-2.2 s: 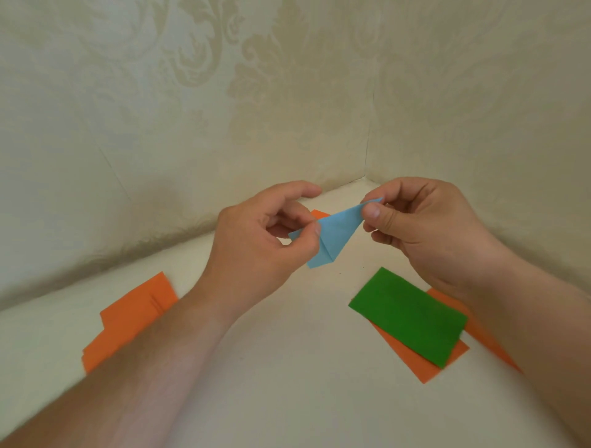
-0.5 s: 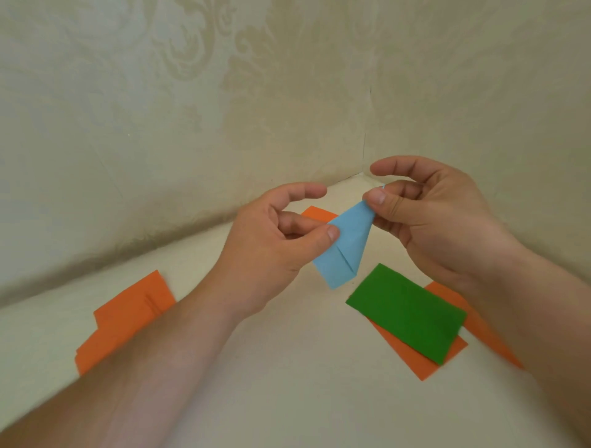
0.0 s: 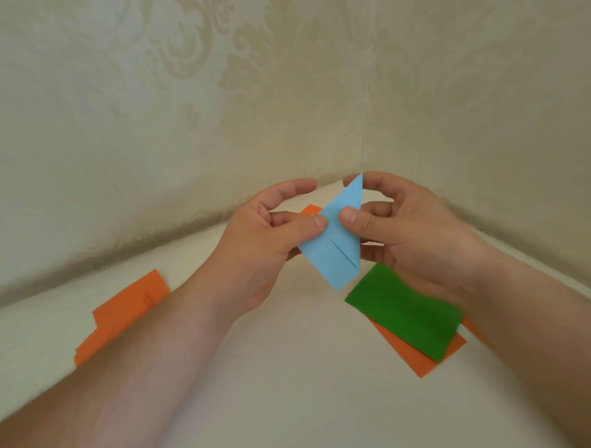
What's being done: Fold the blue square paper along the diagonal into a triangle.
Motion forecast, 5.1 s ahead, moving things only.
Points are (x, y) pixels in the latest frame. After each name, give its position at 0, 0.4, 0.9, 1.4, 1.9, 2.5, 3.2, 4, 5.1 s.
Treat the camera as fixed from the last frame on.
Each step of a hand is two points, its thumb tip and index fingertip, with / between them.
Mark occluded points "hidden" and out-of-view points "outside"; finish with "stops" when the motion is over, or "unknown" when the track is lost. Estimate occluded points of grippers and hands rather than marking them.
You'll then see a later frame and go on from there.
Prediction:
light blue paper sheet: (334, 236) (331, 236) (331, 230) (327, 221) (316, 237) (329, 204) (340, 220) (340, 205) (342, 194)
left hand: (321, 222)/(318, 186) (318, 218)/(313, 187) (316, 217)/(313, 191) (314, 210)/(308, 190) (329, 230)/(325, 185) (320, 217)/(287, 168) (318, 216)/(303, 186) (332, 230)/(335, 224) (341, 238)/(345, 223)
right hand: (342, 211)/(342, 182) (336, 219)/(339, 187) (330, 244)/(327, 210) (338, 251)/(329, 211) (340, 248)/(338, 229) (351, 230)/(350, 214) (353, 224)/(349, 216) (352, 211)/(346, 202) (357, 194)/(356, 190)

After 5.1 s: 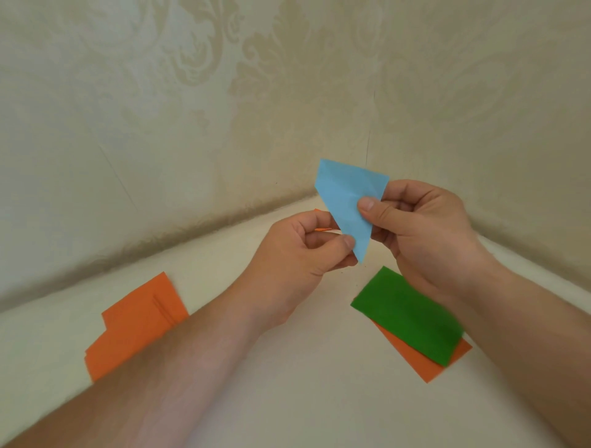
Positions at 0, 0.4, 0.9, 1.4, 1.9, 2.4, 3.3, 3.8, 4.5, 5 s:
light blue paper sheet: (349, 200) (350, 196) (349, 196) (343, 206) (347, 202) (354, 189) (348, 208) (354, 226) (359, 250) (357, 251)
left hand: (347, 243)/(351, 228) (355, 258)/(357, 222) (350, 270)/(356, 222) (310, 209)/(312, 205) (317, 219)/(316, 205) (319, 216)/(321, 203) (320, 216)/(315, 201) (327, 215)/(331, 213) (332, 224)/(337, 230) (335, 232)/(337, 229)
right hand: (364, 201)/(363, 196) (361, 204)/(366, 199) (360, 204)/(363, 197) (360, 206)/(363, 202) (357, 215)/(358, 197) (360, 206)/(356, 204) (355, 211)/(372, 199) (362, 202)/(361, 216) (345, 224)/(344, 230) (347, 222)/(347, 234)

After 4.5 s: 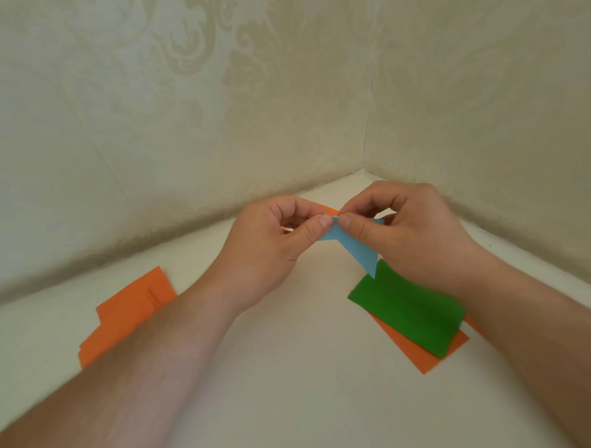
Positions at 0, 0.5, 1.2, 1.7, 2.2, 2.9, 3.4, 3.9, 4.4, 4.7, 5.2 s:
light blue paper sheet: (356, 242) (354, 243) (357, 238) (348, 238) (340, 233) (329, 253) (333, 257) (345, 227) (334, 221) (323, 215) (318, 216)
left hand: (328, 216)/(333, 222) (331, 224)/(334, 221) (325, 216)/(336, 219) (321, 209)/(328, 218) (314, 208)/(321, 210) (321, 208)/(322, 193) (333, 217)/(338, 221) (332, 250)/(336, 209) (314, 235)/(327, 203) (303, 206)/(317, 199) (305, 200)/(304, 174)
right hand: (341, 216)/(340, 221) (343, 214)/(343, 226) (346, 209)/(345, 222) (344, 213)/(345, 225) (341, 216)/(351, 221) (336, 227)/(329, 232) (340, 233)/(340, 207) (364, 211)/(353, 191) (357, 214)/(352, 190) (345, 224)/(341, 202) (337, 224)/(343, 229)

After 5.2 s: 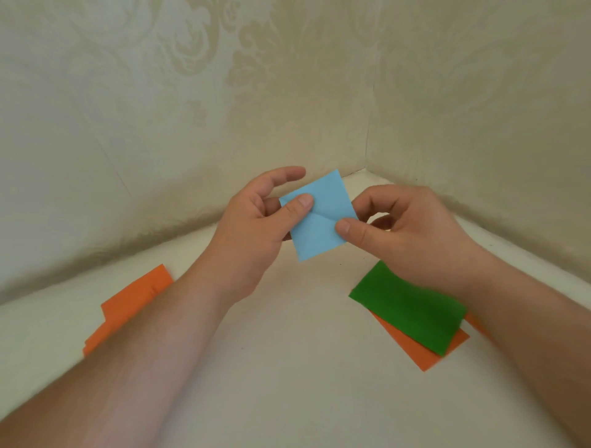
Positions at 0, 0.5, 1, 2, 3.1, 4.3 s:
light blue paper sheet: (319, 215) (312, 229) (322, 204) (343, 172) (337, 179) (345, 189)
left hand: (307, 200)/(307, 173) (302, 196)/(290, 169) (304, 190)/(312, 176) (328, 219)/(327, 197) (324, 202)/(300, 187) (331, 216)/(328, 204)
right hand: (339, 223)/(345, 228) (338, 247)/(324, 238) (337, 232)/(332, 217) (354, 198)/(355, 196) (350, 200)/(376, 196) (337, 225)/(345, 180)

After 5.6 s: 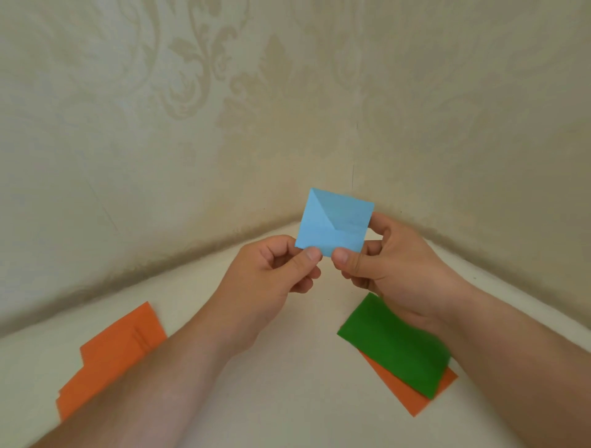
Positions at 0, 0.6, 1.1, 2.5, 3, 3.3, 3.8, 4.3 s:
light blue paper sheet: (333, 224) (320, 269) (322, 287) (346, 288) (346, 278) (341, 281) (342, 287) (344, 281)
left hand: (312, 251)/(317, 265) (305, 241)/(302, 239) (307, 243)/(313, 250) (298, 273)/(315, 270) (313, 285)/(324, 261) (312, 275)/(323, 254) (321, 284)/(331, 269) (313, 273)/(319, 253)
right hand: (330, 259)/(338, 217) (327, 272)/(324, 208) (320, 272)/(322, 268) (328, 266)/(328, 259) (331, 254)/(331, 250) (329, 259)/(328, 255) (326, 272)/(331, 256) (326, 258)/(342, 248)

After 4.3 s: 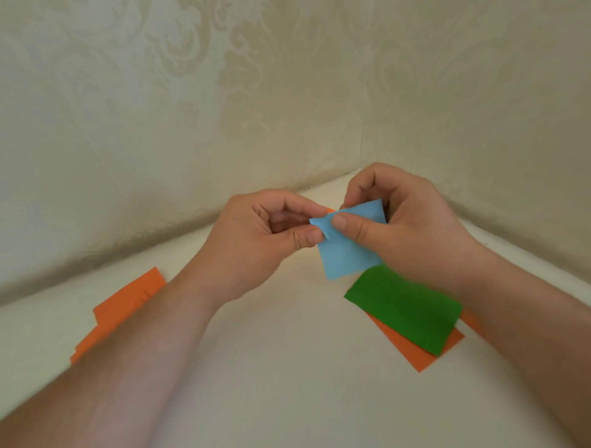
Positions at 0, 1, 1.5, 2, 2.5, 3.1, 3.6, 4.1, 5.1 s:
light blue paper sheet: (352, 242) (345, 239) (338, 231) (348, 230) (350, 226) (353, 233) (353, 238) (355, 248) (350, 239)
left hand: (320, 234)/(327, 213) (323, 225)/(321, 210) (326, 216)/(321, 206) (323, 216)/(317, 196) (313, 205)/(316, 194) (322, 215)/(325, 196) (319, 219)/(320, 200) (327, 226)/(329, 196) (322, 233)/(325, 241)
right hand: (334, 219)/(350, 209) (321, 232)/(327, 223) (334, 211)/(331, 217) (337, 210)/(351, 192) (336, 212)/(344, 172) (335, 210)/(339, 187) (333, 212)/(342, 176) (325, 236)/(338, 163) (333, 243)/(333, 233)

